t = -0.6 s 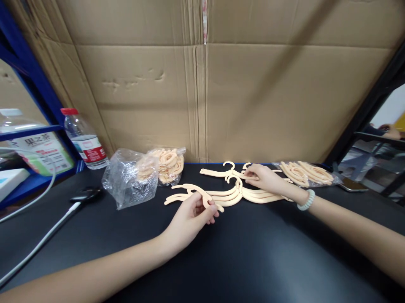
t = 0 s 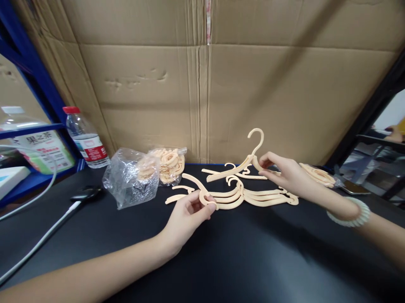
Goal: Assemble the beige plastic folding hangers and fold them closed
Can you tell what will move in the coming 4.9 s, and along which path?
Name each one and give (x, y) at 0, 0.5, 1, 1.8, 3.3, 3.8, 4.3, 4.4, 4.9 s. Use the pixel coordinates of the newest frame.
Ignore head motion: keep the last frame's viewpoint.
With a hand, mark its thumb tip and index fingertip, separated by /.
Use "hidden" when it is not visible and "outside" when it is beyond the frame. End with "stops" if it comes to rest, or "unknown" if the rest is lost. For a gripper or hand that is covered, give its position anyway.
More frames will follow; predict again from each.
beige hanger end piece: (201, 190) (194, 196) (195, 193) (194, 191) (197, 181) (179, 215) (173, 222) (173, 222) (185, 200)
beige folding hanger body: (251, 159) (261, 174) (271, 181) (266, 189) (261, 174) (247, 208) (247, 198) stops
left hand: (219, 203)/(211, 208) (217, 199)/(210, 202) (217, 201)/(211, 204) (214, 202)/(206, 204) (225, 229)/(221, 228) (224, 235)/(227, 240) (222, 220)/(226, 231) (221, 217)/(227, 226) (213, 220)/(223, 215)
right hand: (259, 169)/(261, 169) (274, 185)/(266, 180) (281, 187)/(276, 185) (276, 192)/(272, 190) (271, 188)/(267, 183) (260, 212)/(261, 214) (257, 203)/(258, 204) (257, 203)/(258, 203) (262, 203)/(260, 203)

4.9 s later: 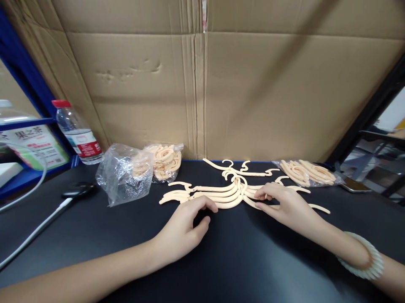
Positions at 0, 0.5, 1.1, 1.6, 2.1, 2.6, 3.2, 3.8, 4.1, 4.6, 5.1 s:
beige hanger end piece: (244, 166) (244, 166) (244, 166) (244, 166) (244, 166) (244, 165) (249, 160) (214, 195) (203, 198) (197, 195) (189, 196)
beige folding hanger body: (229, 169) (229, 169) (229, 169) (229, 169) (229, 169) (229, 169) (229, 169) (229, 169) (229, 169) (229, 168) (245, 153)
left hand: (206, 219)/(217, 213) (208, 223)/(220, 216) (209, 226)/(221, 222) (208, 214)/(216, 213) (208, 215)/(215, 213) (207, 215)/(214, 214) (207, 215)/(214, 215) (215, 206)/(216, 205) (208, 197)/(208, 217) (209, 200)/(205, 209) (209, 202)/(207, 207)
right hand: (258, 201)/(257, 201) (262, 197)/(260, 199) (263, 194)/(261, 200) (264, 192)/(263, 200) (262, 178)/(259, 180) (249, 166)/(241, 165) (250, 160)/(246, 161) (223, 192)/(227, 189) (225, 172)/(225, 175) (239, 172)/(241, 174) (258, 165)/(256, 162)

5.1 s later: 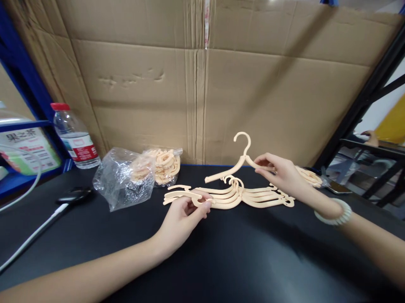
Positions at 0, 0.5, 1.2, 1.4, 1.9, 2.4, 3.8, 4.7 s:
beige hanger end piece: (194, 198) (196, 192) (197, 192) (197, 193) (198, 193) (198, 192) (216, 195) (192, 191)
beige folding hanger body: (244, 158) (263, 183) (274, 196) (274, 197) (274, 195) (272, 200) (262, 184) (266, 191)
left hand: (213, 203)/(211, 209) (214, 198)/(208, 203) (214, 200)/(208, 204) (213, 200)/(208, 204) (215, 204)/(208, 208) (214, 204)/(209, 209) (215, 201)/(202, 204) (212, 199)/(204, 196)
right hand: (256, 169)/(254, 166) (268, 187)/(266, 185) (273, 195)/(267, 203) (273, 196)/(264, 202) (272, 195)/(265, 204) (273, 198)/(263, 202) (265, 190)/(274, 202) (266, 196)/(270, 208)

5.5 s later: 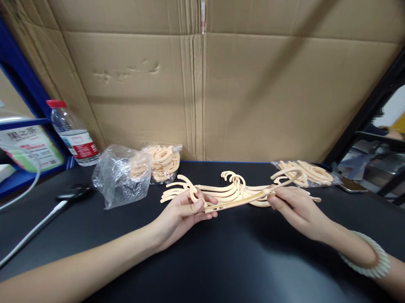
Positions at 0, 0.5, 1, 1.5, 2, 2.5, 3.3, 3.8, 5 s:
beige hanger end piece: (192, 191) (193, 191) (191, 192) (191, 192) (191, 191) (186, 195) (178, 218) (176, 211) (183, 190)
beige folding hanger body: (267, 191) (267, 193) (263, 200) (264, 194) (264, 197) (261, 190) (247, 213) (242, 201) (235, 184)
left hand: (209, 201)/(202, 205) (208, 204)/(203, 206) (209, 209)/(198, 209) (209, 204)/(202, 207) (207, 208)/(200, 209) (210, 206)/(199, 206) (225, 269)/(234, 266) (223, 263)/(234, 239) (217, 231)/(227, 220)
right hand: (269, 196)/(278, 212) (269, 197)/(277, 212) (266, 204)/(273, 218) (267, 200)/(274, 213) (268, 201)/(272, 214) (267, 198)/(266, 202) (257, 210)/(251, 202) (256, 211)/(251, 190) (257, 213)/(246, 209)

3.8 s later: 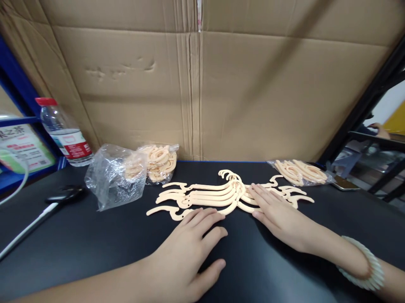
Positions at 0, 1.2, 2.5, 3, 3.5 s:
beige hanger end piece: (172, 212) (179, 191) stops
beige folding hanger body: (238, 201) (232, 184) stops
left hand: (219, 263)/(231, 239) (213, 231)/(223, 220) outside/(268, 259) unknown
right hand: (252, 210)/(247, 189) (253, 213)/(243, 208) (251, 212)/(243, 209) (252, 212)/(245, 209) (258, 197)/(251, 194)

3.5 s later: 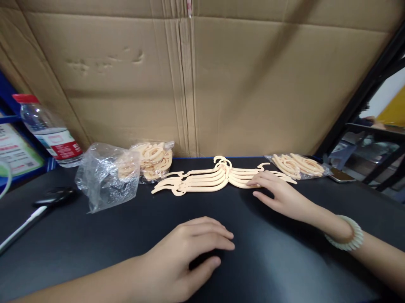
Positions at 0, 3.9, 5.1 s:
beige hanger end piece: (174, 189) (186, 191) (184, 194)
beige folding hanger body: (228, 180) (235, 165) (219, 167)
left hand: (218, 261)/(243, 252) (187, 200)/(185, 193) (195, 195)/(196, 188)
right hand: (256, 192)/(248, 189) (262, 177)/(261, 179) (259, 185)/(258, 185)

